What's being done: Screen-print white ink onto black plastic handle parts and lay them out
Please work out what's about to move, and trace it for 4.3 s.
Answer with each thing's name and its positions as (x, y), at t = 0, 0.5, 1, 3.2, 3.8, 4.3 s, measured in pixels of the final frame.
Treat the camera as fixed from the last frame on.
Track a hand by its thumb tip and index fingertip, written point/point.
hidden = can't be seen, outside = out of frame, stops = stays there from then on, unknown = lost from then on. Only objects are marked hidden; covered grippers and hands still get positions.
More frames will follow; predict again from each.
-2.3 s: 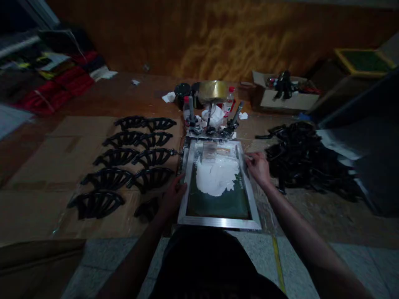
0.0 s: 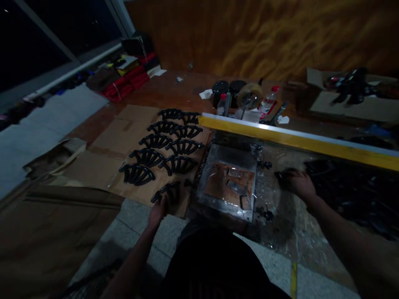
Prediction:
aluminium screen-printing frame: (274, 137) (274, 137) (247, 182) (252, 138) (252, 138) (242, 184)
black plastic handle part: (284, 176) (228, 178) hidden hidden (171, 194) (171, 194)
black plastic handle part: hidden hidden hidden (271, 179) (230, 179) hidden
right hand: (288, 182)/(285, 183) (238, 183)/(231, 179) (268, 172)/(264, 166) (275, 183)/(269, 180) (238, 181)/(232, 175) unknown

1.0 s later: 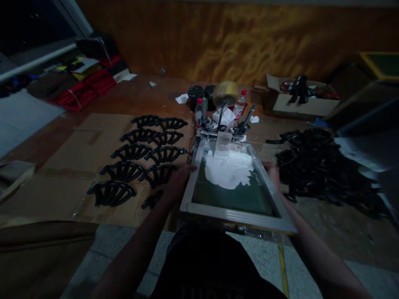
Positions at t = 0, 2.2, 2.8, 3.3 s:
aluminium screen-printing frame: (232, 181) (230, 138) (230, 138) (228, 183)
black plastic handle part: hidden (252, 174) (216, 180) hidden
right hand: (249, 168)/(244, 163) (255, 177)/(250, 175) (224, 181)/(218, 176) unknown

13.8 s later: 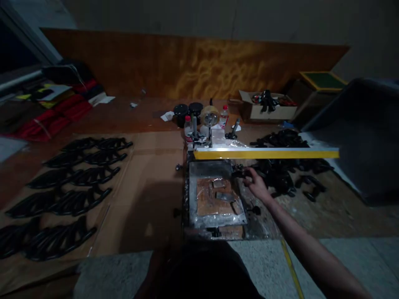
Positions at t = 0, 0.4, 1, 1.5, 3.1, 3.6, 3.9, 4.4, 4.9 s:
aluminium screen-printing frame: (249, 151) (249, 151) (237, 186) (223, 191) (255, 152) stops
small ink-covered squeegee: (218, 136) (218, 136) (218, 136) (217, 185) (218, 135) stops
black plastic handle part: (241, 174) (213, 191) hidden hidden (214, 197) (218, 198) (214, 196) (160, 199) hidden
black plastic handle part: hidden hidden hidden hidden hidden hidden (252, 174) (242, 173) (223, 187)
right hand: (242, 178)/(241, 171) (218, 191)/(214, 191) (248, 174)/(243, 177) (223, 187)/(219, 187) (221, 197)/(218, 196) (246, 175)/(244, 173) (257, 172)/(253, 171) (245, 180)/(238, 172) (230, 185)/(217, 178)

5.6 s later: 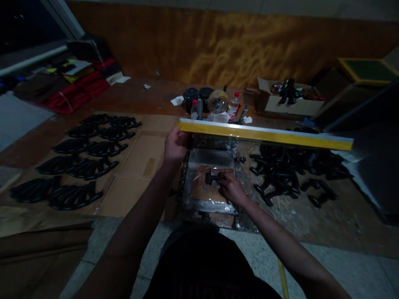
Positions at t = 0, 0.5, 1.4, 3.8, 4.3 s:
aluminium screen-printing frame: (246, 133) (230, 177) (221, 179) (227, 178) (221, 179)
small ink-covered squeegee: (219, 118) (219, 118) (212, 184) (216, 145) (213, 178)
black plastic handle part: (213, 178) hidden hidden (151, 183) (151, 183)
black plastic handle part: hidden hidden hidden (258, 164) (253, 173)
left hand: (193, 127)/(190, 133) (190, 164)/(191, 166) (195, 182)/(192, 175) (191, 167)/(195, 166) (195, 182)/(193, 173)
right hand: (223, 186)/(215, 183) (260, 156)/(254, 157) (219, 188)/(213, 185) (248, 159)/(243, 158) (222, 181)/(216, 181)

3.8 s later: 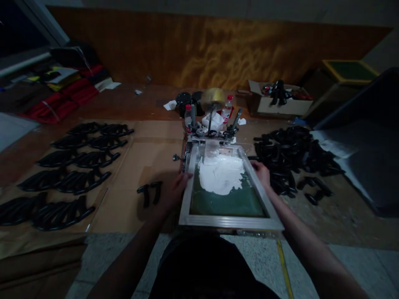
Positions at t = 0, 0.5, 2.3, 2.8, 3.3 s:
aluminium screen-printing frame: (225, 184) (219, 184) (249, 140) (249, 140) (227, 183)
small ink-covered squeegee: (212, 150) (210, 185) (216, 124) stops
black plastic handle part: hidden hidden (124, 202) (129, 201) (137, 199)
black plastic handle part: (254, 167) (251, 176) (246, 176) (209, 183) hidden
left hand: (187, 175)/(191, 173) (192, 189)/(190, 180) (139, 202)/(139, 198) (154, 172)/(153, 180) (184, 173)/(190, 175)
right hand: (245, 162)/(240, 161) (220, 187)/(214, 187) (246, 174)/(244, 173) (221, 185)/(212, 180) (242, 168)/(237, 162)

